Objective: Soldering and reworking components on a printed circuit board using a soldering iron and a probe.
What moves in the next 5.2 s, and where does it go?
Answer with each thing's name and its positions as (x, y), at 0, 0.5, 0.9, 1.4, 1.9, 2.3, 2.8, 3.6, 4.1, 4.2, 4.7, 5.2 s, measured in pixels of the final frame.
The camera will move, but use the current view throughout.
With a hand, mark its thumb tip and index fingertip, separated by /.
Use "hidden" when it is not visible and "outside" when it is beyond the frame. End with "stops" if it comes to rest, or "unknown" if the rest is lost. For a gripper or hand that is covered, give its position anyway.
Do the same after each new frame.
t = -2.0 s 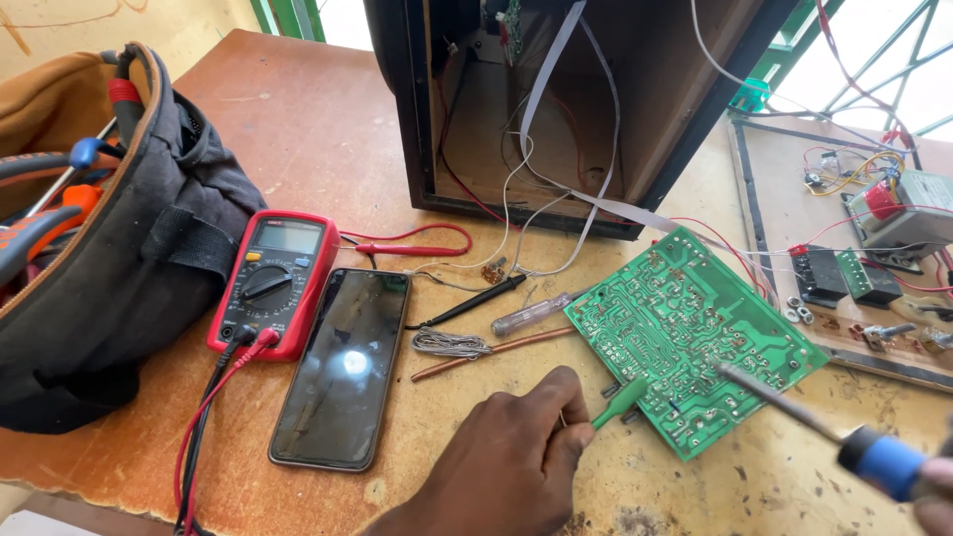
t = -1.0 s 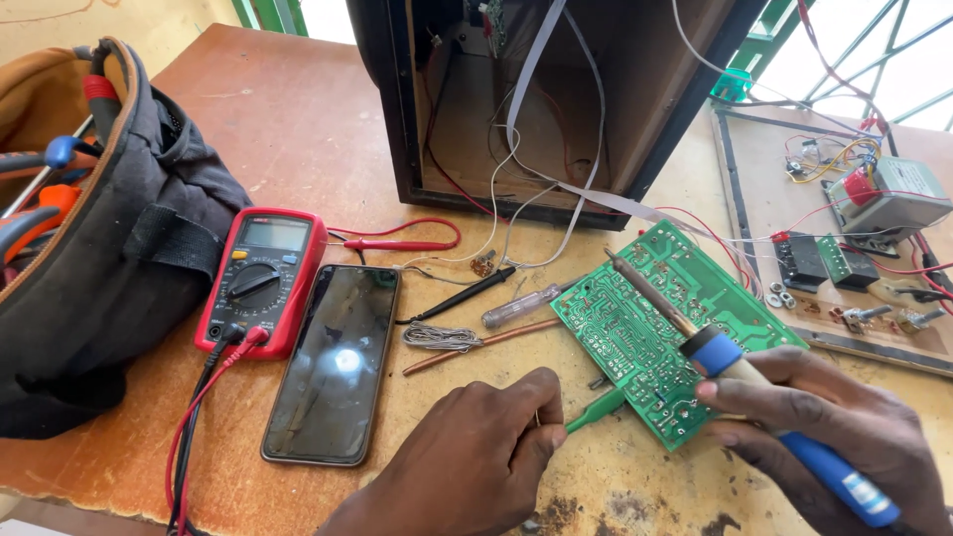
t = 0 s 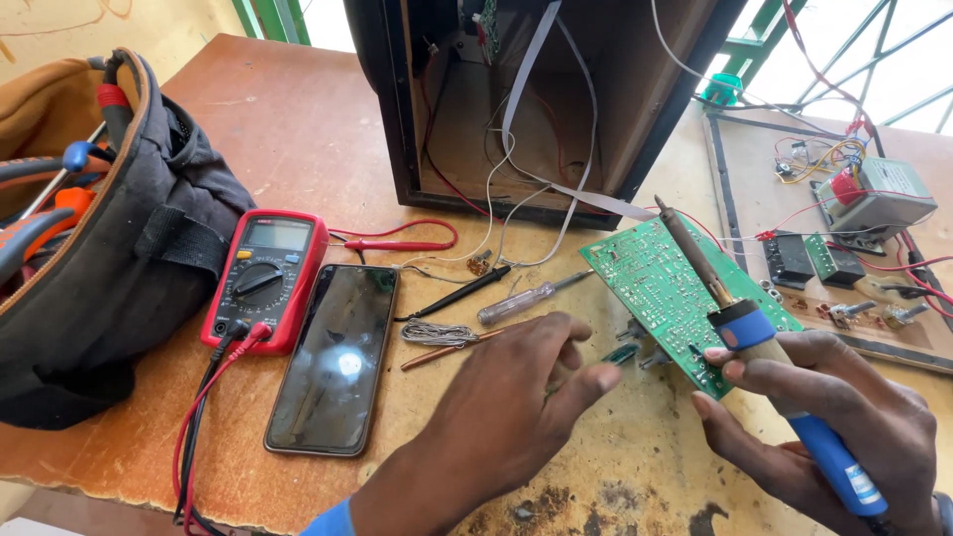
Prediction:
blue-handled soldering iron: (743, 328) (735, 334) (705, 344) (707, 346) (787, 318) (770, 324) (777, 319) (882, 263) (847, 295) (832, 303) (815, 312) (830, 307)
green circuit board: (679, 295) (689, 300) (686, 296) (681, 292) (698, 287) (689, 286) (686, 282) (733, 283) (712, 295) stops
green toothbrush: (603, 363) hidden hidden hidden (593, 407) stops
small metal potentiometer: hidden hidden hidden hidden (614, 336) (603, 307) (608, 303) (637, 314) (662, 330) stops
left hand: (614, 370)/(589, 346) (633, 333)/(651, 352) (627, 336)/(651, 360) (630, 348)/(647, 359) (611, 356)/(639, 343) (616, 328)/(630, 314) (599, 323)/(642, 301) (645, 340)/(658, 330) (669, 353)/(699, 306) (676, 355)/(704, 304) (674, 347)/(703, 307) (670, 347)/(700, 332)
right hand: (696, 415)/(734, 372) (690, 421)/(724, 379) (679, 423)/(692, 390) (693, 452)/(676, 393) (722, 397)/(775, 349) (715, 398)/(759, 339) (716, 381)/(772, 340) (848, 320)/(869, 301) (809, 347)/(843, 331) (797, 356)/(838, 345) (771, 371)/(831, 350) (780, 365)/(839, 349)

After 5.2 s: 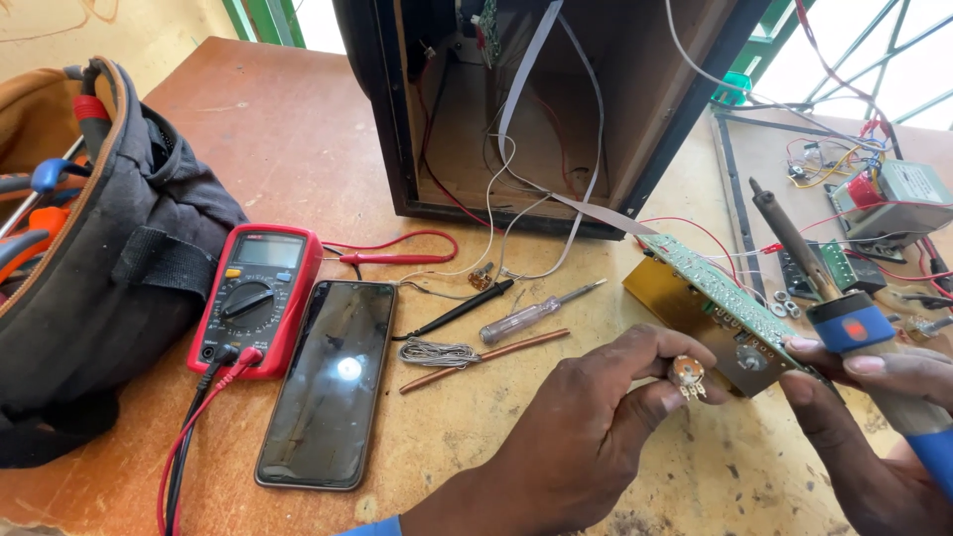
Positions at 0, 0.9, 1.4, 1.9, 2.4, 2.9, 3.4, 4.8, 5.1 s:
blue-handled soldering iron: (850, 323) (874, 317) (940, 296) outside (868, 357) (786, 395) (766, 377) (729, 353) (726, 356)
green circuit board: (721, 305) (726, 308) (756, 295) (816, 285) (730, 299) (710, 318) (711, 312) (706, 318) (705, 324)
green toothbrush: (598, 438) (598, 438) (598, 438) (598, 438) (598, 438) (598, 438) (631, 427) (496, 449) (482, 452)
small metal potentiometer: (686, 374) (700, 391) (688, 375) (744, 323) (628, 349) stops
left hand: (682, 377)/(712, 355) (678, 388)/(720, 381) (674, 385)/(686, 348) (720, 317)/(710, 292) (779, 357)/(777, 390) (680, 390)/(650, 410) (649, 439)/(624, 419) (650, 403)/(643, 418) (665, 440)/(637, 437)
right hand: (795, 384)/(860, 369) (811, 364)/(873, 354) (877, 334)/(930, 324) outside/(952, 306) (796, 401)/(886, 403) (703, 434)/(796, 422) (689, 431)/(767, 405) (679, 449)/(721, 389) (686, 444)/(714, 396)

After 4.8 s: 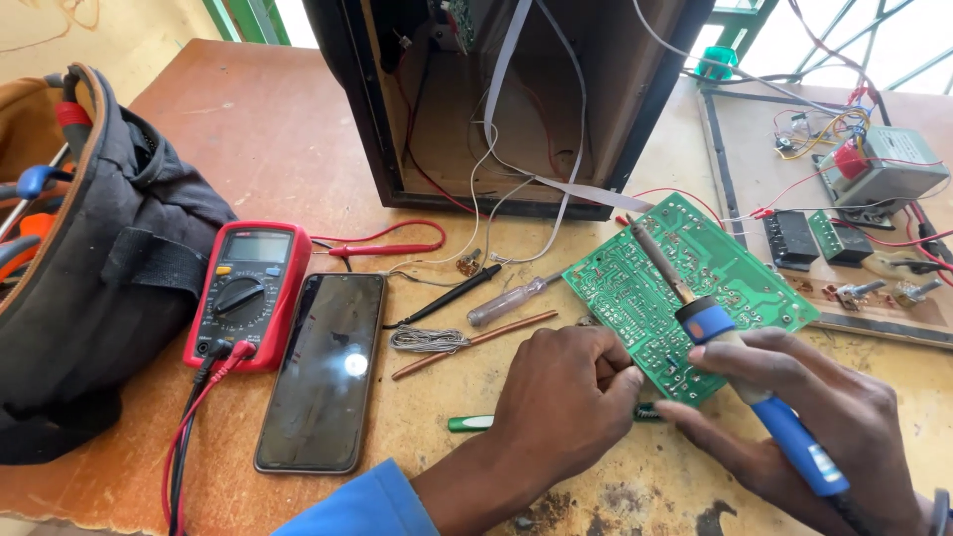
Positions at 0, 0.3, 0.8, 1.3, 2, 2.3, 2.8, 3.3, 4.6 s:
blue-handled soldering iron: (706, 322) (703, 325) (727, 345) (759, 392) (822, 511) (818, 502) (827, 498) (825, 495) (842, 525)
green circuit board: (685, 290) (684, 296) (688, 308) (680, 315) stops
green toothbrush: (479, 424) (465, 428) (617, 413) (548, 388) (628, 377) (632, 383) (636, 388) (632, 395) (611, 438)
left hand: (633, 376)/(627, 391) (647, 410)/(620, 409) (570, 420)/(593, 422) (548, 393)/(556, 383) (616, 375)/(625, 386) (627, 383)/(642, 381) (631, 392)/(630, 405) (623, 392)/(629, 407) (588, 430)/(577, 440)
right hand: (660, 418)/(697, 357) (667, 413)/(691, 364) (692, 430)/(720, 384) (749, 483)/(749, 427) (856, 531)/(869, 499) (848, 526)/(854, 494) (861, 521)/(855, 491) (864, 519)/(853, 489) outside/(861, 521)

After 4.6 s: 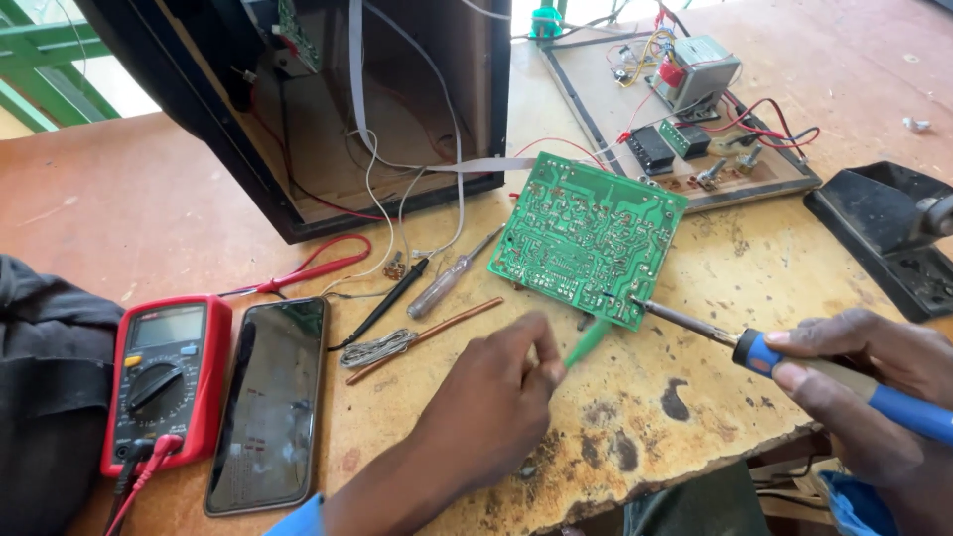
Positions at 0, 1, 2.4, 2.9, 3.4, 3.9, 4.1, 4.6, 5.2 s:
blue-handled soldering iron: (758, 353) (714, 356) (724, 364) (707, 366) (707, 366) (699, 364) (698, 367) (729, 375) (714, 350)
green toothbrush: (570, 362) (540, 351) (546, 365) (543, 359) (541, 352) (554, 337) (568, 333) (548, 349) (544, 363)
left hand: (552, 366)/(546, 378) (527, 357)/(520, 373) (531, 372)/(521, 388) (529, 365)/(520, 383) (527, 362)/(516, 376) (539, 340)/(532, 358) (554, 338)/(547, 354) (536, 355)/(528, 373) (530, 369)/(520, 384)
right hand: (779, 362)/(769, 344) (737, 374)/(728, 344) (750, 385)/(740, 353) (727, 392)/(720, 359) (731, 390)/(723, 356) (717, 395)/(722, 378) (713, 400)/(720, 383) (760, 403)/(752, 370) (739, 370)/(722, 356)

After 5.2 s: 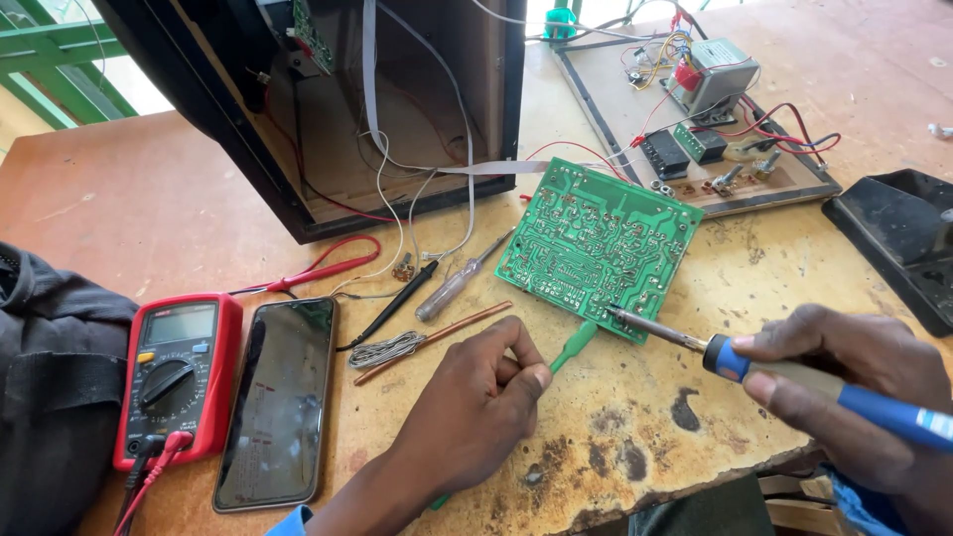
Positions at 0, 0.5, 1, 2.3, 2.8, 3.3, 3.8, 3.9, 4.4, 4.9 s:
blue-handled soldering iron: (728, 357) (739, 315) (729, 347) (727, 353) (725, 351) (733, 354) (735, 353) (735, 352) (735, 351) (726, 351)
green toothbrush: (554, 366) (569, 337) (581, 341) (528, 329) (535, 334) (539, 334) (525, 329) (506, 337) (480, 343) (480, 343)
left hand: (539, 372)/(530, 388) (558, 339)/(550, 356) (568, 339)/(558, 360) (536, 333)/(526, 348) (541, 337)/(537, 351) (543, 336)/(540, 350) (532, 336)/(525, 338) (526, 343)/(515, 332) (429, 327)/(411, 298) (382, 336)/(405, 309)
right hand: (754, 378)/(737, 364) (768, 323)/(744, 300) (748, 367)/(734, 352) (758, 364)/(766, 341) (757, 360)/(764, 351) (765, 365)/(769, 349) (767, 359)/(770, 341) (767, 350)/(772, 340) (766, 350)/(771, 341) (758, 361)/(764, 338)

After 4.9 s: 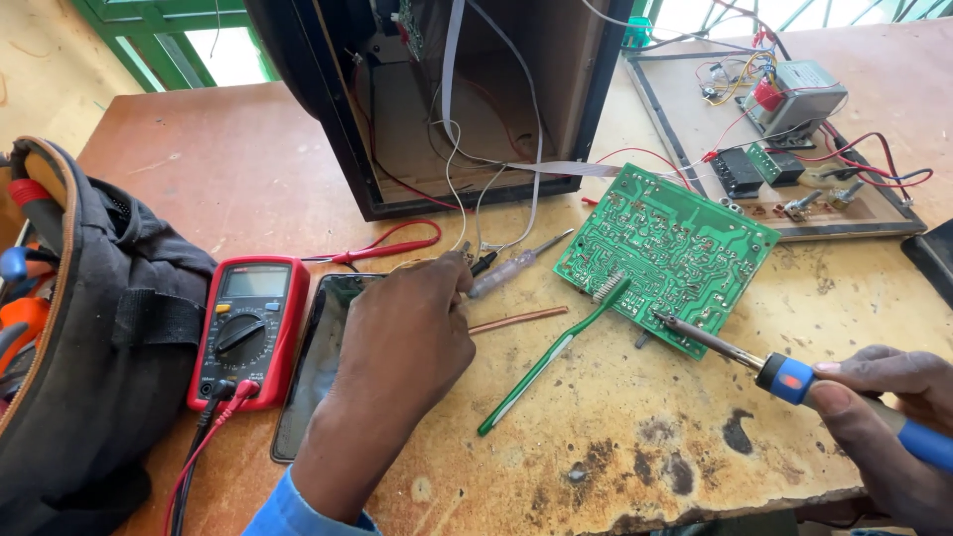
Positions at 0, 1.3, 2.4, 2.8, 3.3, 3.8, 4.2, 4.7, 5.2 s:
blue-handled soldering iron: (785, 378) (782, 268) (806, 194) (852, 193) (809, 382) (778, 393) stops
left hand: (441, 319)/(463, 296) (764, 279)/(636, 155) (858, 297)/(712, 175) (693, 294)/(680, 306) (623, 341)/(612, 347) (605, 343)/(616, 337) (616, 335)/(617, 331) stops
right hand: (820, 393)/(828, 371) (754, 355)/(772, 322) (724, 303)/(805, 261) (735, 289)/(844, 254) (861, 422)/(841, 370) (822, 427)/(811, 375) (815, 431)/(809, 379) (814, 429)/(805, 380) (818, 427)/(810, 367)

